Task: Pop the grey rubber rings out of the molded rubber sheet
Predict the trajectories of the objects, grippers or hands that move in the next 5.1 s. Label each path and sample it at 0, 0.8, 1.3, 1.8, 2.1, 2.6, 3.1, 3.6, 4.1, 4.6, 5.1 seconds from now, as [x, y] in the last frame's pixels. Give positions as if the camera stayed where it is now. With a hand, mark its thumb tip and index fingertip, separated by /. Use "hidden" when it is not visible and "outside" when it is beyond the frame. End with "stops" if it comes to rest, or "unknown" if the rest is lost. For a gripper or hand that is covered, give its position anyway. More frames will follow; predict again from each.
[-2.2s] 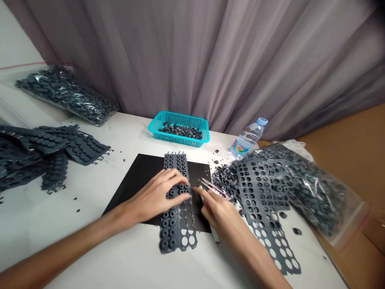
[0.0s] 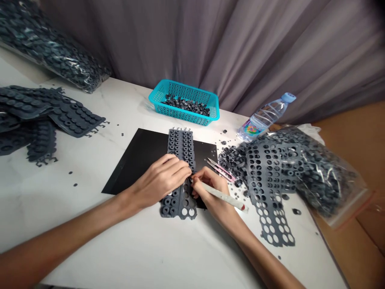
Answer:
white craft knife: [220, 195] [232, 189] [229, 188] [228, 189] [228, 189] [225, 193] [197, 204] stops
pink thread snips: [221, 169] [221, 169] [221, 169] [221, 169] [221, 169] [221, 169] [217, 167] [219, 161] [210, 171] [200, 172] [198, 172]
grey rubber ring: [190, 175] [183, 167] [185, 169] [192, 172] [191, 174] [190, 175] [192, 175] [192, 170] stops
left hand: [186, 170]/[189, 173] [184, 158]/[187, 165] [184, 160]/[189, 165] [195, 179]/[196, 170] [194, 180]/[195, 173] [195, 181]/[196, 174] [192, 174]/[196, 172] [193, 175]/[193, 166] [194, 175]/[192, 167] stops
right hand: [194, 181]/[195, 184] [207, 169]/[206, 173] [205, 169]/[205, 173] [205, 170]/[205, 174] [204, 170]/[205, 174] [203, 173]/[201, 173] [213, 169]/[213, 157] [225, 164]/[220, 162] [207, 175]/[202, 173] [205, 180]/[196, 168] [202, 180]/[195, 167]

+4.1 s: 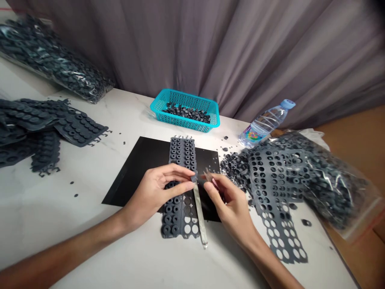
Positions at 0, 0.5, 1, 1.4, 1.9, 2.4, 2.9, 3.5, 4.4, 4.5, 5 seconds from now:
pink thread snips: [212, 181] [203, 182] stops
right hand: [209, 184]/[204, 181] [207, 189]/[198, 177] [205, 189]/[197, 175] [205, 190]/[197, 175] [205, 189]/[198, 175] [205, 189]/[197, 174] [205, 189]/[197, 175] [206, 187]/[199, 174] [204, 188]/[197, 174] stops

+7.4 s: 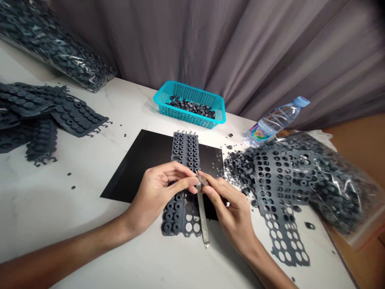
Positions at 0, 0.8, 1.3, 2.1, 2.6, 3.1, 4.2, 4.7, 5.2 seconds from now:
pink thread snips: [205, 181] [204, 181] [204, 181] [204, 181] [204, 181] [204, 181] [204, 181] [206, 181] [219, 181]
right hand: [206, 188]/[198, 173] [207, 188]/[200, 172] [206, 188]/[199, 172] [207, 187]/[200, 171] [206, 187]/[200, 171] [207, 188]/[199, 172] [208, 189]/[200, 172] [210, 188]/[202, 173] [212, 185]/[207, 173]

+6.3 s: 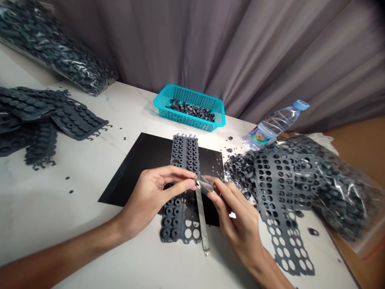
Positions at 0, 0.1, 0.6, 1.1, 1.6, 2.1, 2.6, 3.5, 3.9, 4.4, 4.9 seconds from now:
pink thread snips: [208, 185] [208, 185] [206, 188] [205, 187] [205, 188] [204, 188] [208, 187] [207, 189] [215, 176] [222, 174] [219, 177]
grey rubber ring: [196, 180] [196, 179] [193, 181] [194, 182] [194, 182] [195, 183] [196, 183] [196, 184] [195, 182] [197, 149] [203, 107]
left hand: [195, 182]/[194, 176] [194, 181]/[194, 176] [193, 184]/[186, 171] [194, 185]/[187, 177] [194, 185]/[187, 180] [195, 187]/[188, 181] [195, 187]/[187, 181] [193, 187]/[187, 180] [193, 184]/[187, 178] [199, 150]/[196, 149] [213, 110]/[209, 110]
right hand: [214, 196]/[208, 179] [213, 196]/[207, 178] [213, 197]/[205, 183] [212, 198]/[203, 181] [210, 198]/[202, 180] [212, 198]/[202, 182] [215, 196]/[205, 181] [214, 197]/[204, 182] [219, 184]/[213, 171] [220, 178]/[219, 176] [220, 178]/[220, 179]

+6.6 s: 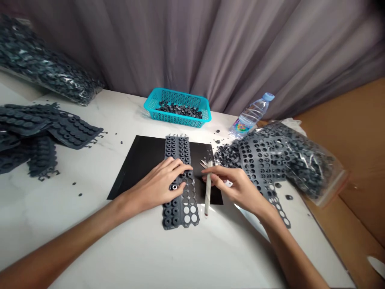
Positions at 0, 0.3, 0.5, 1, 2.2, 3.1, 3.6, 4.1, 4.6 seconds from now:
white craft knife: [208, 189] [229, 200] [224, 195] [223, 192] [221, 191] [221, 184] [222, 185] [221, 187] [228, 184]
grey rubber ring: hidden hidden hidden hidden hidden [187, 177] [187, 177] [190, 178] [184, 168]
left hand: [184, 181]/[193, 172] [185, 179]/[187, 177] [185, 180]/[188, 177] [185, 179]/[191, 177] [186, 180]/[189, 178] [186, 179]/[190, 177] [186, 179]/[190, 176] [185, 179]/[191, 180] [183, 161]/[186, 164]
right hand: [213, 175]/[203, 175] [203, 181]/[206, 183] [201, 179]/[196, 181] [197, 181]/[196, 182] [196, 179]/[198, 185] [197, 180]/[197, 180] [196, 177]/[199, 182] [197, 183]/[200, 184] [201, 171]/[203, 175]

